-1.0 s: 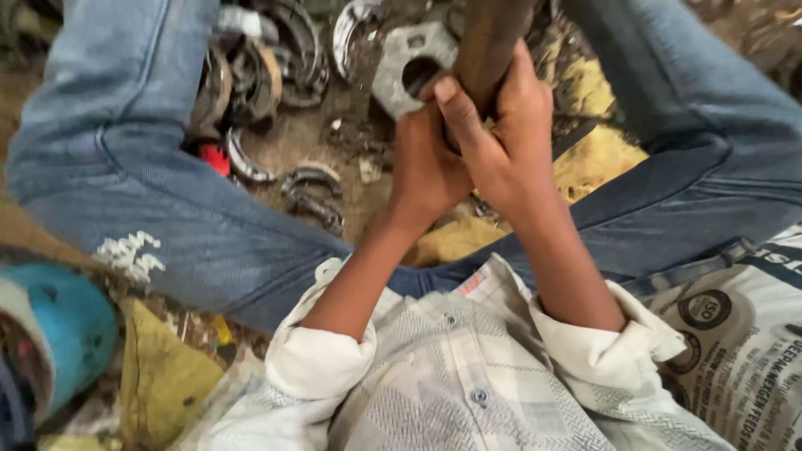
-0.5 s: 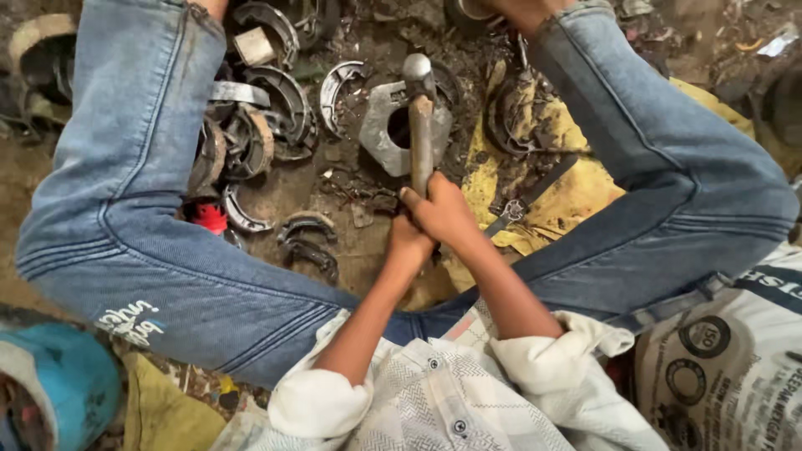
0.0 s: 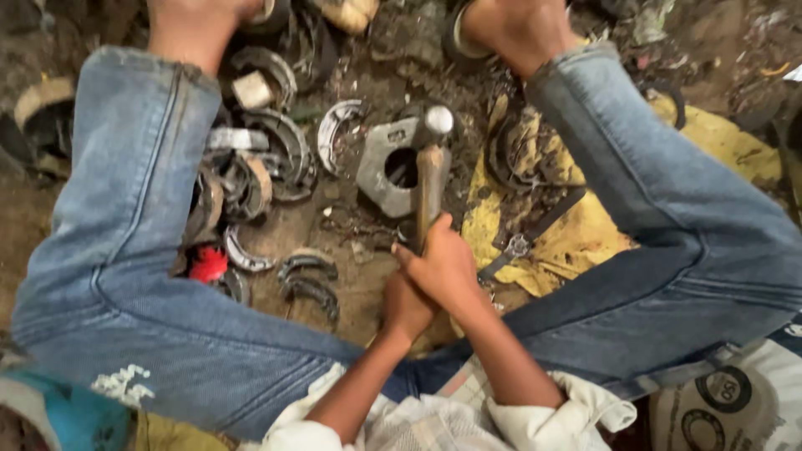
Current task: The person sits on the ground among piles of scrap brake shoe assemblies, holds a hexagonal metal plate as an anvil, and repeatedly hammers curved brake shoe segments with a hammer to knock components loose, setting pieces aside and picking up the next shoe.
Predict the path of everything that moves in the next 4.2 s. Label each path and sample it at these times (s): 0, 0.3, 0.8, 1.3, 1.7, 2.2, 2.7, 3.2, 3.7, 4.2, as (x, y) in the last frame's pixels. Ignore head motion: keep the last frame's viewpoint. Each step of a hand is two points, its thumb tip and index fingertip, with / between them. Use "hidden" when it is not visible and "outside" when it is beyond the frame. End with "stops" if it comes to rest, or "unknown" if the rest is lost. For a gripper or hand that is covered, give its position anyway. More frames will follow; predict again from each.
wooden-handled ball-peen hammer: (432, 179) (418, 181) (423, 170) (420, 163) (457, 169) (482, 182) (462, 157) (436, 171) (428, 163) (424, 179)
left hand: (446, 279)/(435, 273) (438, 272)/(429, 263) (446, 263)/(438, 256) (460, 244)/(452, 238) (469, 245)/(459, 241) (455, 254)/(447, 219) (463, 234)/(449, 228) (439, 265)/(428, 265) (440, 260)/(420, 246) (417, 276)/(398, 268)
right hand: (396, 249)/(439, 230) (394, 250)/(433, 227) (402, 247)/(439, 221) (407, 237)/(440, 205) (424, 219)/(467, 213) (446, 192)/(456, 191) (423, 205)/(431, 208) (413, 217)/(416, 224) (401, 205)/(405, 221) (399, 218)/(398, 225)

